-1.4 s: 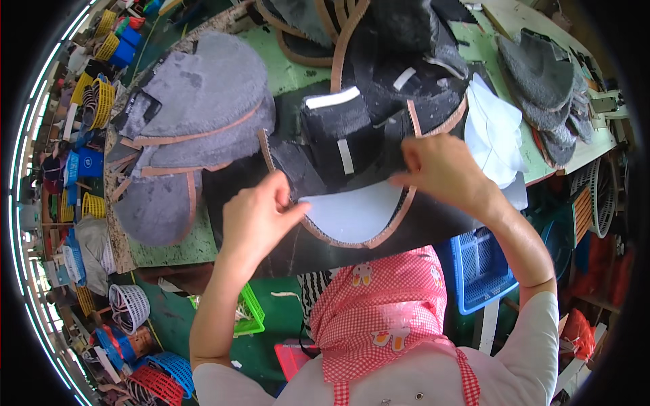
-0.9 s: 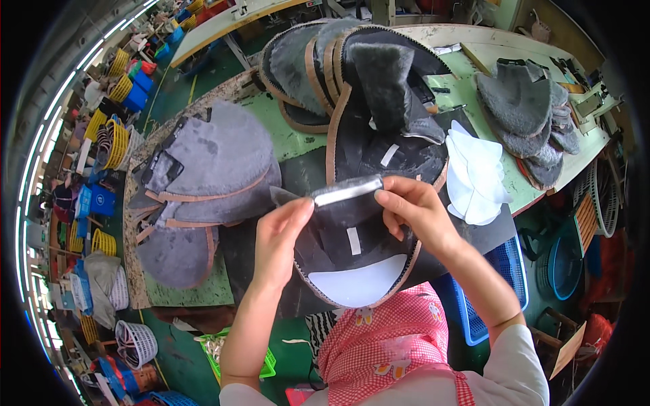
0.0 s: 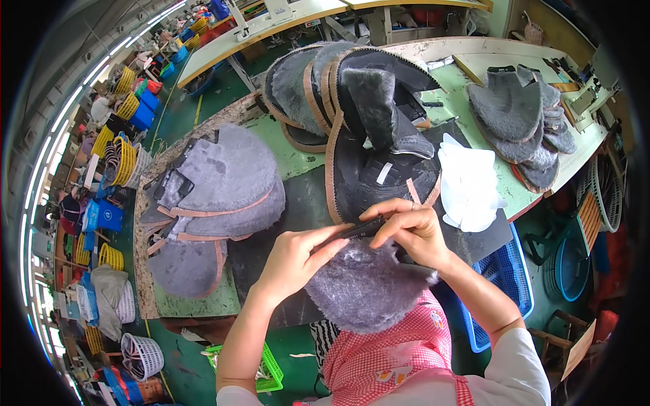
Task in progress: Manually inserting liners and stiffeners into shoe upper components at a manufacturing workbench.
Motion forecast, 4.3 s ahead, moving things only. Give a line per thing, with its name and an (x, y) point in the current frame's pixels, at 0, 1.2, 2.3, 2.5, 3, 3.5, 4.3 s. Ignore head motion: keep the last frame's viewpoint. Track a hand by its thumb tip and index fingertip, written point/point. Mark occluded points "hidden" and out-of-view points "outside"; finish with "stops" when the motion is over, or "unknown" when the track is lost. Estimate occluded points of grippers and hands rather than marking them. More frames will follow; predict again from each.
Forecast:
fur-lined shoe upper: (366, 282) (359, 270) (210, 190) stops
fur-lined shoe upper: (381, 171) (381, 171) (365, 233) (349, 225) (349, 225) (349, 225) (354, 233)
white crescent toe stiffener: hidden hidden (466, 170) (466, 168) (383, 223) (334, 276) (346, 272)
left hand: (343, 242)/(342, 228) (352, 292)/(362, 264) (359, 213)/(352, 179) (448, 249)/(459, 210) (313, 180)/(357, 206) (306, 260)/(298, 268) (326, 204)/(330, 195)
right hand: (382, 232)/(375, 241) (379, 248)/(391, 220) (475, 168)/(481, 138) (480, 165)/(487, 148) (416, 212)/(419, 209) (356, 271)/(368, 269) (386, 197)/(381, 202)

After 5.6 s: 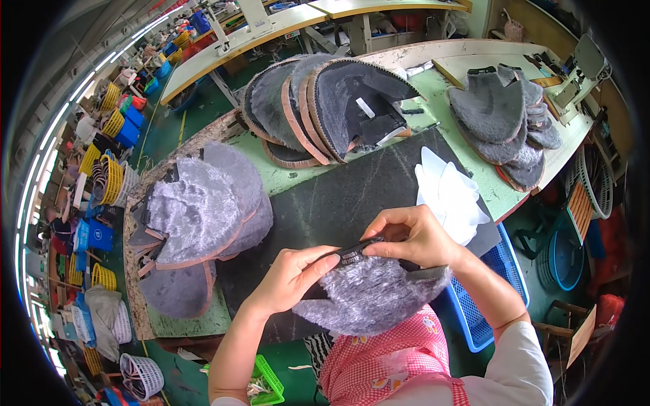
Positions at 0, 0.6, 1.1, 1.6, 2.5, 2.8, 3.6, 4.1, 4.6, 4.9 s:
fur-lined shoe upper: (371, 291) (370, 305) (376, 270) (368, 263) (333, 260) (198, 205) stops
fur-lined shoe upper: (361, 105) (361, 105) (361, 105) (361, 105) (361, 105) (360, 107) (349, 244) stops
white crescent toe stiffener: hidden hidden hidden hidden hidden hidden (453, 196) (460, 200) (417, 162) (341, 276)
left hand: (336, 262)/(340, 249) (356, 275)/(353, 269) (319, 249)/(331, 248) (318, 251)/(332, 230) (284, 252)/(255, 213) (176, 201)/(152, 173) (325, 220)/(311, 184) (441, 230)/(436, 187) (352, 171)/(393, 181) (311, 272)/(309, 283)
right hand: (367, 252)/(365, 240) (368, 230)/(368, 249) (393, 201)/(390, 213) (398, 242)/(402, 259) (352, 237)/(350, 217) (392, 134)/(409, 122) (464, 205)/(478, 180) (482, 200)/(490, 204) (467, 185)/(459, 186) (371, 258)/(380, 261)

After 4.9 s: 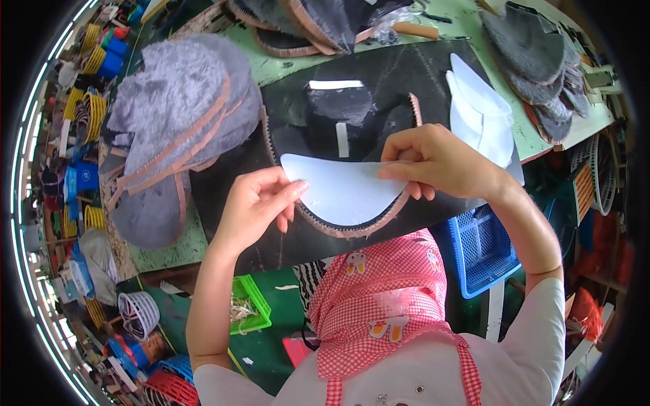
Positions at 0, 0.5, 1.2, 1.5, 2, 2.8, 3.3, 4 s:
fur-lined shoe upper: (341, 144) (341, 144) (359, 157) (369, 143) (398, 204) (402, 206) (397, 205) (369, 165)
white crescent toe stiffener: (343, 190) (350, 198) (355, 212) (392, 217) hidden hidden hidden hidden
left hand: (305, 181)/(301, 196) (302, 164)/(278, 162) (321, 120)/(317, 106) (322, 142)/(330, 126) (362, 154)/(360, 137) (345, 179)/(361, 149) (351, 166)/(355, 147) (351, 161)/(356, 124)
right hand: (385, 169)/(394, 175) (387, 132)/(400, 119) (396, 108)/(389, 108) (405, 114)/(397, 114) (417, 128)/(409, 119) (402, 152)/(404, 137) (392, 152)/(395, 136) (400, 158)/(423, 158)

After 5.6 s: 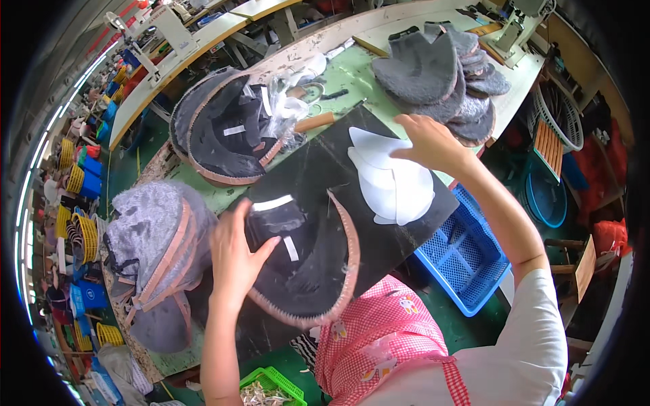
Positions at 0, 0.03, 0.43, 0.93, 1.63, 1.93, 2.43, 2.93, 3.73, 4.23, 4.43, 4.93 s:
fur-lined shoe upper: (300, 259) (293, 251) (293, 251) (293, 251) (293, 251) (293, 251) (304, 257) (303, 264) (330, 280) (330, 289) (335, 286) (324, 254)
white crescent toe stiffener: (381, 149) (383, 150) (377, 120) (309, 286) (319, 283) (325, 278) (318, 295) (317, 301) hidden hidden hidden hidden
left hand: (280, 237)/(255, 203) (281, 233)/(253, 196) (405, 242)/(398, 201) (281, 276)/(278, 285) (349, 328)/(341, 288) (314, 292)/(302, 268) (256, 231)/(264, 224) (261, 233)/(257, 224) (293, 254)/(289, 236) (290, 272)/(288, 252) (298, 253)/(296, 248) (266, 229)/(272, 235)
right hand: (385, 150)/(383, 125) (396, 155)/(400, 130) (413, 114)/(411, 110) (331, 257)/(336, 252) (352, 267)/(355, 260) (394, 278)/(391, 281) (314, 209)/(315, 214) (313, 213)/(313, 207) (324, 229)/(315, 214) (315, 242)/(316, 241) (309, 231)/(310, 231) (351, 233)/(366, 237)

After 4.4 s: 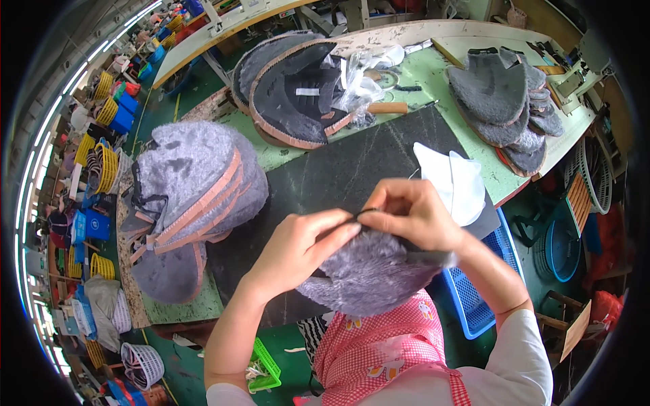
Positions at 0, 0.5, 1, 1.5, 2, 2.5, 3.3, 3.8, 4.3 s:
fur-lined shoe upper: (371, 272) (358, 239) (367, 239) (194, 178) (188, 182) stops
fur-lined shoe upper: (301, 94) (301, 94) (301, 94) (301, 94) (288, 96) (344, 248) (333, 233) stops
white crescent toe stiffener: hidden hidden hidden hidden hidden (457, 188) (496, 91) (337, 276) (340, 274)
left hand: (350, 229)/(345, 224) (311, 199)/(313, 207) (365, 251)/(365, 214) (138, 177)/(121, 153) (283, 141)/(287, 99) (329, 198)/(317, 171) (433, 210)/(436, 182) (307, 267)/(300, 273) (305, 231)/(289, 224)
right hand: (370, 209)/(369, 209) (396, 223)/(407, 232) (391, 211)/(403, 187) (357, 108)/(353, 85) (310, 126)/(311, 109) (457, 155)/(458, 136) (526, 114)/(520, 111) (369, 262)/(384, 258) (373, 212)/(383, 200)

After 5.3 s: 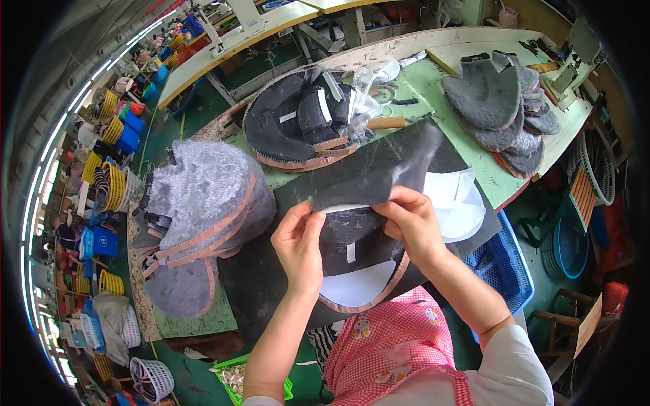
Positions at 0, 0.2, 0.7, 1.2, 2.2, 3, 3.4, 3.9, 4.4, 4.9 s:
fur-lined shoe upper: (355, 244) (360, 225) (388, 270) (385, 276) (361, 246) (200, 172) stops
fur-lined shoe upper: (297, 119) (297, 119) (297, 119) (297, 119) (297, 119) (297, 119) (332, 143) (307, 235) (344, 232) (344, 232)
left hand: (323, 209)/(322, 199) (326, 217)/(332, 212) (344, 231)/(347, 215) (348, 243)/(350, 214) (354, 260)/(337, 223) (178, 182)/(156, 148) (319, 125)/(309, 108) (264, 169)/(254, 158) (401, 270)/(399, 229) (435, 220)/(433, 191)
right hand: (380, 205)/(377, 202) (389, 205)/(380, 210) (399, 217)/(391, 224) (380, 234)/(378, 224) (397, 233)/(403, 212) (341, 94)/(358, 81) (347, 100)/(358, 80) (450, 182)/(453, 164) (460, 232)/(466, 203) (461, 230)/(462, 207)

